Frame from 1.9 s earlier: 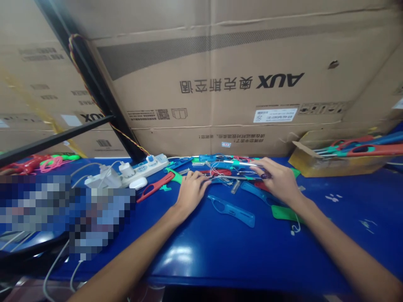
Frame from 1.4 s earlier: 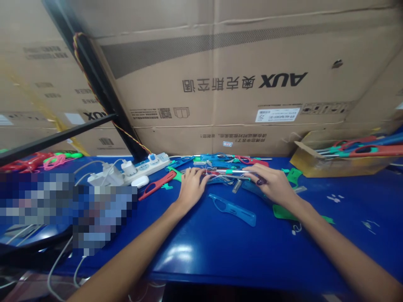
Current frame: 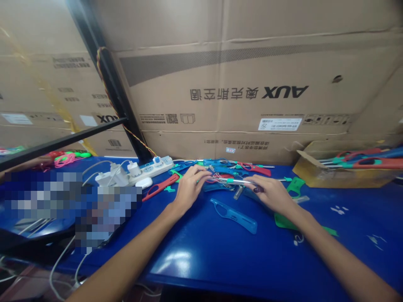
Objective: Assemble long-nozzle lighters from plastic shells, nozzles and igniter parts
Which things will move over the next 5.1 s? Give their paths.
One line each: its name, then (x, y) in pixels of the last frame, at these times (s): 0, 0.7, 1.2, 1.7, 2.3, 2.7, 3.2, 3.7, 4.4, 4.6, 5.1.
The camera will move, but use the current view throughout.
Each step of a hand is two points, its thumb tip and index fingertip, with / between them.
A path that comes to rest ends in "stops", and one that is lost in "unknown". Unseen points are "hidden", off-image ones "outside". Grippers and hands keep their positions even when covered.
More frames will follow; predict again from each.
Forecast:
metal nozzle with green collar and wires: (231, 181) (232, 175) (244, 182) (242, 182) (246, 179) (246, 179) (245, 179) (245, 180) (243, 182) stops
small dark purple tool: (257, 189) (268, 192) (265, 187) (268, 182) (273, 179) (274, 180) (279, 180) (279, 180) (272, 184) (267, 189) (260, 189)
left hand: (210, 176)/(213, 175) (212, 177)/(213, 167) (221, 188)/(225, 183) (223, 191)/(227, 185) (222, 191)/(226, 187) (223, 193)/(227, 189) (222, 186)/(226, 191) (224, 188)/(228, 188) (224, 188)/(226, 191) (224, 188)/(227, 190) (225, 191)/(229, 191)
right hand: (248, 183)/(243, 182) (252, 183)/(247, 176) (247, 181)/(241, 180) (250, 176)/(243, 178) (255, 172)/(247, 175) (256, 172)/(248, 175) (258, 172)/(249, 174) (258, 172)/(249, 174) (250, 180)/(240, 179) (246, 185)/(236, 182) (242, 184)/(232, 182)

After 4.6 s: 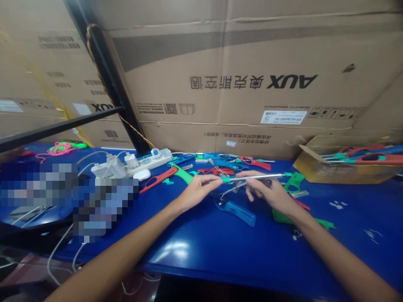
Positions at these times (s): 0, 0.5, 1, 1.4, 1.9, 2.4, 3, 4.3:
small dark purple tool: (267, 183) (260, 183) (261, 181) (259, 184) (259, 183) (261, 184) (257, 186) (253, 188)
left hand: (223, 182)/(226, 183) (225, 184)/(229, 185) (227, 186)/(231, 188) (226, 187)/(232, 186) (225, 186)/(233, 177) (227, 185)/(228, 187) (229, 189)/(229, 188) (232, 193)/(234, 198)
right hand: (246, 178)/(235, 176) (242, 178)/(231, 175) (240, 181)/(238, 176) (239, 183)/(234, 179) (240, 183)/(235, 179) (242, 183)/(235, 179) (237, 186)/(233, 181) (234, 188)/(230, 189)

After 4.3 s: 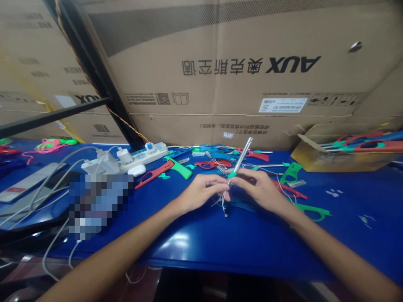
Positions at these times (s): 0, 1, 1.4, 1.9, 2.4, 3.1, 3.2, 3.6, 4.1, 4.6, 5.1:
metal nozzle with green collar and wires: (237, 165) (215, 184) (214, 182) (213, 178) (216, 178) (213, 176) (214, 176) (209, 178) (203, 187) (198, 192) (199, 190)
translucent blue lighter shell: (239, 203) (239, 203) (239, 203) (239, 203) (239, 203) (239, 203) (239, 203) (239, 203) (230, 200) stops
small dark purple tool: (251, 180) (249, 183) (249, 185) (248, 188) (252, 185) (256, 179) (258, 178) (255, 182) (250, 191) (247, 198) (247, 197)
left hand: (230, 186)/(231, 191) (225, 191)/(216, 182) (222, 187)/(218, 182) (223, 186)/(218, 179) (221, 182)/(224, 174) (216, 181)/(226, 174) (214, 179)/(224, 172) (210, 181)/(216, 178) (209, 189)/(215, 188) (210, 197)/(212, 195) (210, 194)/(211, 193)
right hand: (231, 180)/(228, 181) (230, 183)/(223, 182) (229, 184)/(223, 183) (229, 190)/(222, 181) (233, 186)/(230, 188) (239, 183)/(234, 174) (239, 183)/(236, 175) (237, 186)/(237, 185) (234, 200)/(237, 200) (234, 207)/(239, 207) (233, 206)/(238, 205)

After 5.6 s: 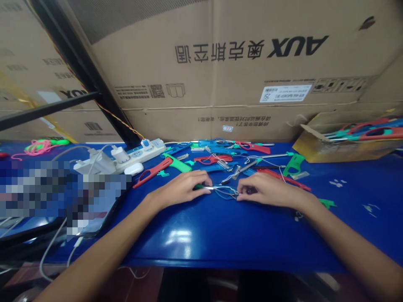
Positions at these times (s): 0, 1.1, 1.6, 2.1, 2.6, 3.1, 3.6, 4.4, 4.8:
small green trigger piece: hidden hidden hidden hidden (192, 162) (191, 163) (195, 161) (223, 193) (223, 193)
small dark purple tool: (250, 190) (250, 186) (253, 183) (255, 179) (261, 173) (258, 176) (250, 185) (246, 187) (246, 187)
left hand: (211, 191)/(212, 190) (213, 190)/(216, 190) (213, 192)/(214, 190) (212, 191)/(213, 190) (211, 191)/(209, 185) (195, 166)/(193, 162) (201, 165)/(198, 162) (218, 191)/(222, 191) (220, 192)/(216, 190)
right hand: (237, 200)/(241, 199) (234, 194)/(241, 197) (237, 190)/(249, 195) (240, 184)/(249, 191) (247, 176)/(249, 179) (244, 179)/(246, 182) (237, 194)/(239, 195) stops

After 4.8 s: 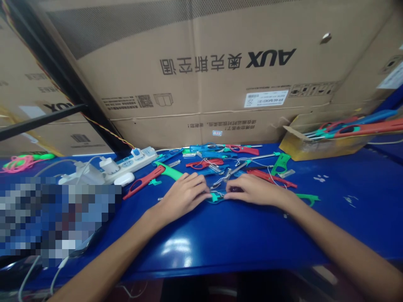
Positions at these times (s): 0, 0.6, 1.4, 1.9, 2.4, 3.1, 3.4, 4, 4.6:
left hand: (211, 196)/(208, 195) (212, 198)/(206, 195) (213, 200)/(207, 197) (214, 199)/(207, 196) (212, 196)/(208, 196) (210, 198)/(211, 191) (206, 194)/(206, 192) (201, 197)/(199, 199) (201, 196)/(200, 198)
right hand: (225, 198)/(229, 198) (223, 199)/(229, 200) (222, 201)/(228, 202) (222, 200)/(228, 202) (222, 200)/(227, 201) (225, 200)/(229, 199) (226, 201)/(219, 195) (224, 209)/(214, 203) (223, 207)/(214, 203)

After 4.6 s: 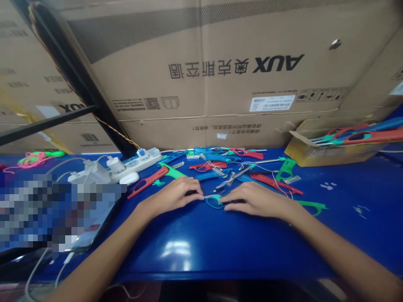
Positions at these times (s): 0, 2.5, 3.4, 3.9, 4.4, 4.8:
small clear gas cartridge: (219, 171) (209, 184) (215, 180) (217, 185) stops
left hand: (204, 199)/(203, 200) (203, 181)/(203, 179) (207, 185)/(208, 182) (210, 191)/(212, 190) (214, 192)/(211, 186) (212, 190)/(220, 182)

